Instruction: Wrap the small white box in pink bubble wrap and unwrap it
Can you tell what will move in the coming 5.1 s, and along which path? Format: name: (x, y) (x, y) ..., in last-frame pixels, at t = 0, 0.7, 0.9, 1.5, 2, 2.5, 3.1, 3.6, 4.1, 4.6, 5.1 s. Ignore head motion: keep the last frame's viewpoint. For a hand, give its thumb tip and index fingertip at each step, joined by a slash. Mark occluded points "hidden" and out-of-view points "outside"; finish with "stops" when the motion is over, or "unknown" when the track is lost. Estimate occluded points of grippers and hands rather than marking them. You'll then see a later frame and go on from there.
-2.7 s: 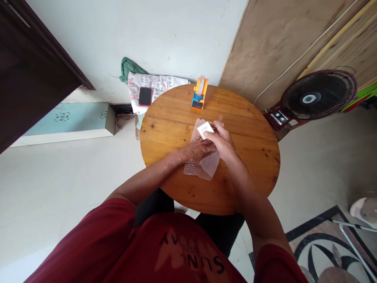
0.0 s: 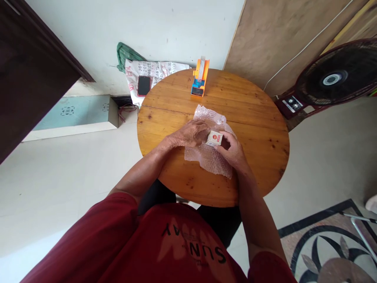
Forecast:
pink bubble wrap sheet: (211, 145) (211, 145) (208, 145) (214, 146) (214, 143) (216, 134) stops
right hand: (216, 146)/(217, 133) (216, 146)/(217, 134) (216, 146)/(217, 133) (221, 145)/(220, 129) (227, 138)/(223, 132) (228, 137)/(222, 134) (236, 135)/(221, 132) (240, 137)/(225, 130) (228, 138)/(226, 139) (223, 140)/(223, 133) (219, 141)/(217, 139)

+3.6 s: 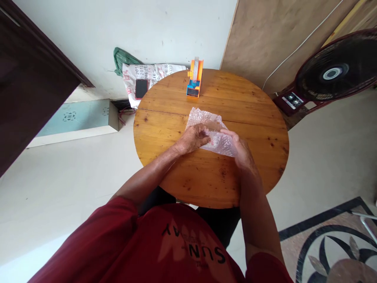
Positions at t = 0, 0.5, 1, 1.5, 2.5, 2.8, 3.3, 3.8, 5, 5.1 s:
pink bubble wrap sheet: (211, 134) (210, 133) (209, 132) (209, 133) (208, 132) (207, 132) (207, 132) (207, 133) (204, 135) (204, 135)
left hand: (210, 140)/(206, 137) (209, 138)/(207, 137) (209, 138)/(209, 137) (208, 137)/(208, 136) (200, 134)/(201, 132) (200, 133)/(197, 135) (192, 136)/(183, 141) (193, 140)/(185, 145) (194, 139)/(181, 125) (192, 139)/(178, 129)
right hand: (234, 136)/(220, 130) (223, 138)/(222, 138) (219, 140)/(218, 133) (215, 141)/(212, 139) (214, 140)/(208, 138) (213, 140)/(208, 140) stops

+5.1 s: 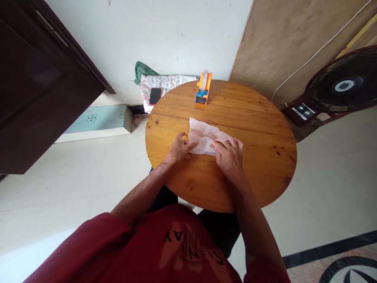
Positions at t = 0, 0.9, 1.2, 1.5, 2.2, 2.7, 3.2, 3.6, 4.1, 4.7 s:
pink bubble wrap sheet: (209, 139) (217, 134) (216, 134) (216, 133) (218, 134) (219, 134) (221, 139) (220, 137) (221, 137) (217, 134)
left hand: (198, 142)/(185, 133) (211, 141)/(209, 142) (210, 147)/(213, 146) (211, 146)/(209, 151) (213, 146)/(214, 147) stops
right hand: (215, 146)/(211, 144) (216, 147)/(211, 144) (217, 148)/(211, 144) (218, 148)/(211, 145) (219, 147)/(216, 136) (221, 147)/(219, 139) (229, 149)/(234, 137) (223, 149)/(230, 140) (222, 147)/(227, 146) (219, 143)/(222, 137)

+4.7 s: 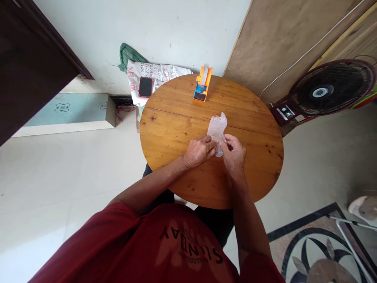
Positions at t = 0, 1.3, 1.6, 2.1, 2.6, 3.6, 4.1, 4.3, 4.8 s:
left hand: (215, 147)/(213, 148) (215, 150)/(217, 141) (222, 150)/(216, 137) (221, 147)/(216, 137) (214, 148)/(219, 137) (214, 148)/(215, 147) stops
right hand: (221, 142)/(222, 136) (222, 142)/(218, 137) (224, 145)/(222, 134) (224, 145)/(224, 132) (219, 145)/(216, 132) (213, 147)/(212, 135) (229, 142)/(225, 135) (233, 131)/(230, 127) (228, 131)/(225, 132)

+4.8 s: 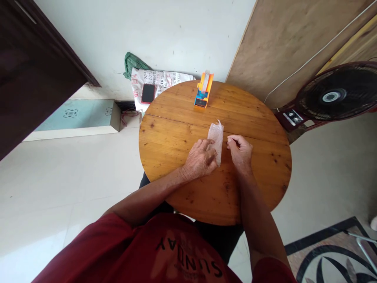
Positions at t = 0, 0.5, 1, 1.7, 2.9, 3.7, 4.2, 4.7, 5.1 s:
right hand: (230, 139)/(227, 140) (221, 139)/(221, 142) (224, 139)/(222, 142) (219, 142)/(219, 145) (222, 138)/(221, 137) (219, 127)/(218, 130) (217, 125)/(216, 124) (217, 128)/(215, 129) (221, 131)/(220, 134)

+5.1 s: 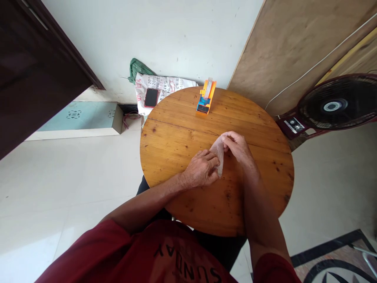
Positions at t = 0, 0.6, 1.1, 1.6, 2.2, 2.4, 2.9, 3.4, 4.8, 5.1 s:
right hand: (222, 138)/(221, 140) (231, 138)/(227, 137) (228, 143)/(227, 139) (225, 139)/(223, 137) (218, 146)/(219, 151) (216, 146)/(215, 149) (217, 144)/(217, 149) (224, 153)/(224, 157) (219, 150)/(221, 151) (221, 149)/(222, 151)

